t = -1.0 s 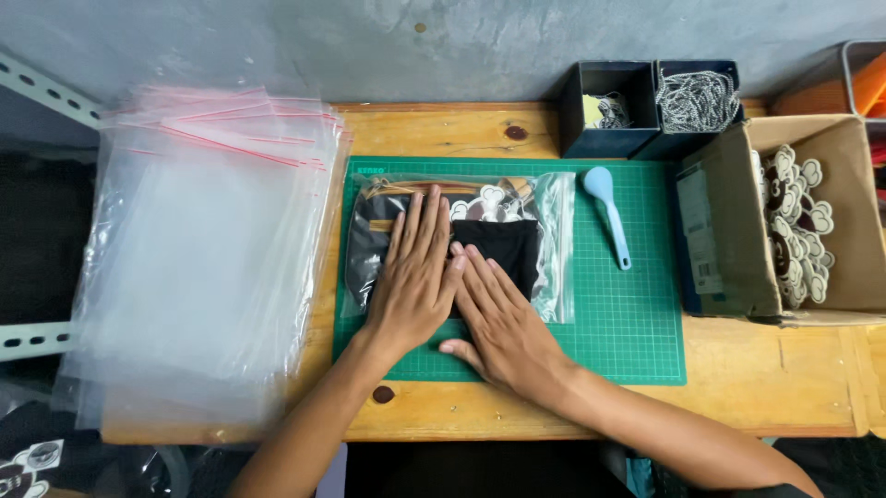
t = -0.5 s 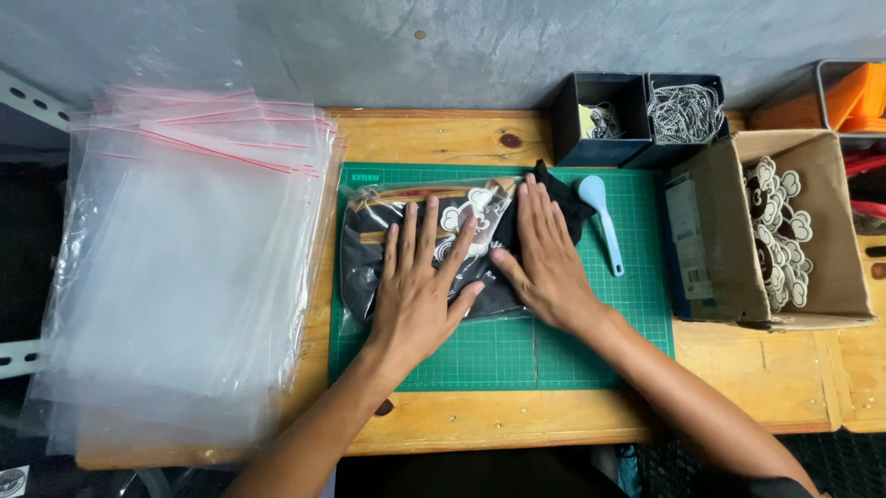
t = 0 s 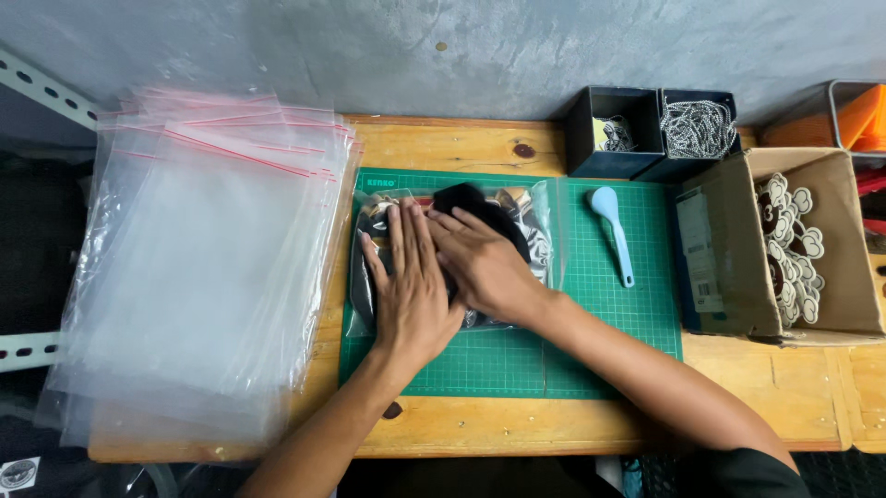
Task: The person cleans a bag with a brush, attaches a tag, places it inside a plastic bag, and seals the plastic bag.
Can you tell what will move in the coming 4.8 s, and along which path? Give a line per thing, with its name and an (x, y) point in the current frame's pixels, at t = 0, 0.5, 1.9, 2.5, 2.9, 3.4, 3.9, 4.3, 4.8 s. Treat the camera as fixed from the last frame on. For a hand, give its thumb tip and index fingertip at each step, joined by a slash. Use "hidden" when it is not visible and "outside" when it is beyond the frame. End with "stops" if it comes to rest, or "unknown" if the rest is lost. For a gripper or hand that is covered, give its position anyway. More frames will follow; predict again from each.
black cloth: (482, 227) (533, 225) (518, 224) (518, 220) (487, 226) (533, 221) (527, 240) (511, 153) (524, 163)
left hand: (465, 287)/(419, 209) (473, 276)/(447, 211) (471, 274)/(449, 211) (474, 274)/(422, 208) (469, 279)/(424, 222) (473, 276)/(432, 211) (473, 278)/(435, 213) (473, 277)/(433, 215) (510, 316)/(493, 246)
right hand: (429, 256)/(415, 224) (476, 264)/(500, 198) (457, 289)/(469, 213) (480, 231)/(455, 192) (450, 260)/(432, 217) (507, 253)/(535, 196) (506, 285)/(530, 226) (509, 175)/(512, 139) (537, 236)/(550, 193)

